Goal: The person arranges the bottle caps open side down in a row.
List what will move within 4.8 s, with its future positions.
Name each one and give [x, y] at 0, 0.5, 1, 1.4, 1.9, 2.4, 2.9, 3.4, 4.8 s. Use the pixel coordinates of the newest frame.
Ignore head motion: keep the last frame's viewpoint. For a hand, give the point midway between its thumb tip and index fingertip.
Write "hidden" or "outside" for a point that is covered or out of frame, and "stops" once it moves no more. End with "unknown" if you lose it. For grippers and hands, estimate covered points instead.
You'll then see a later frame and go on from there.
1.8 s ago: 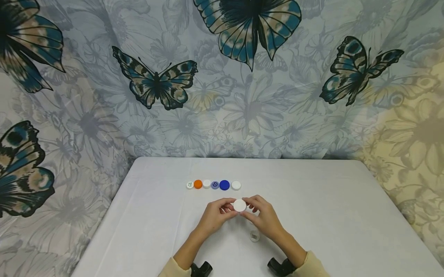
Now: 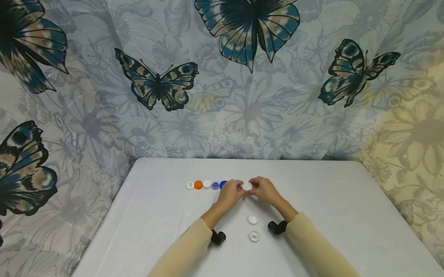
white bottle cap with green logo: [253, 220] [253, 220] [253, 220] [253, 220] [252, 219] [252, 219] [249, 214] [243, 207] [238, 203]
left hand: [251, 189] [253, 188] [255, 201] [255, 216] [256, 221] [256, 222] [253, 216] [247, 208] [243, 203]
right hand: [255, 189] [256, 186] [260, 188] [265, 210] [262, 221] [261, 222] [258, 217] [250, 209] [247, 206]

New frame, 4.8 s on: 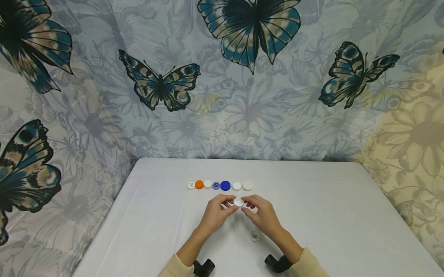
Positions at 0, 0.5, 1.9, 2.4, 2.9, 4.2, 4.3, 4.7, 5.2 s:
white bottle cap with green logo: [239, 202] [238, 202] [240, 207] [241, 206] [243, 204] [257, 186] stops
left hand: [243, 203] [243, 203] [244, 207] [246, 209] [248, 207] [262, 188] stops
right hand: [248, 205] [247, 205] [247, 210] [248, 210] [249, 207] [265, 188] stops

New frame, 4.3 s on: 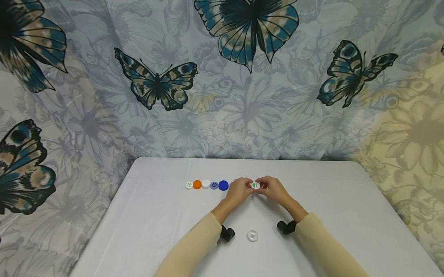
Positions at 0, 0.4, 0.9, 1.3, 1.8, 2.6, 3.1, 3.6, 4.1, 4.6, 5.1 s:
white bottle cap with gray print: [252, 236] [252, 236] [252, 236] [252, 236] [252, 236] [252, 234] [252, 234] [247, 228] [244, 217] [241, 209] [241, 208]
left hand: [260, 187] [260, 186] [259, 187] [254, 194] [250, 217] [255, 236] [255, 238] [251, 232] [249, 218] [246, 211] [245, 210]
right hand: [263, 187] [262, 186] [262, 186] [266, 189] [263, 212] [261, 239] [259, 239] [254, 231] [251, 219] [247, 212] [249, 211]

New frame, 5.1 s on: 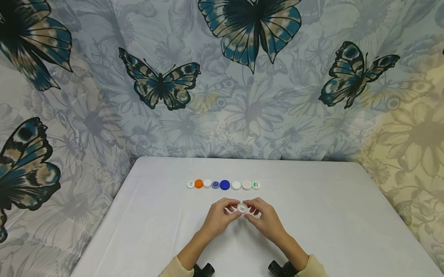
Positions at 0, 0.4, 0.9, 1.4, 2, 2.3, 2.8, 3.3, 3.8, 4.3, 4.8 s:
white bottle cap with gray print: [242, 208] [242, 207] [242, 206] [242, 209] [243, 211] [243, 211] [242, 211] [244, 210] [245, 206] [250, 199] [260, 190]
left hand: [247, 209] [247, 209] [246, 209] [246, 208] [247, 211] [246, 212] [247, 212] [248, 212] [250, 207] [256, 201] [265, 192]
right hand: [250, 210] [251, 211] [251, 209] [250, 212] [250, 213] [249, 214] [250, 213] [250, 214] [252, 209] [257, 202] [267, 192]

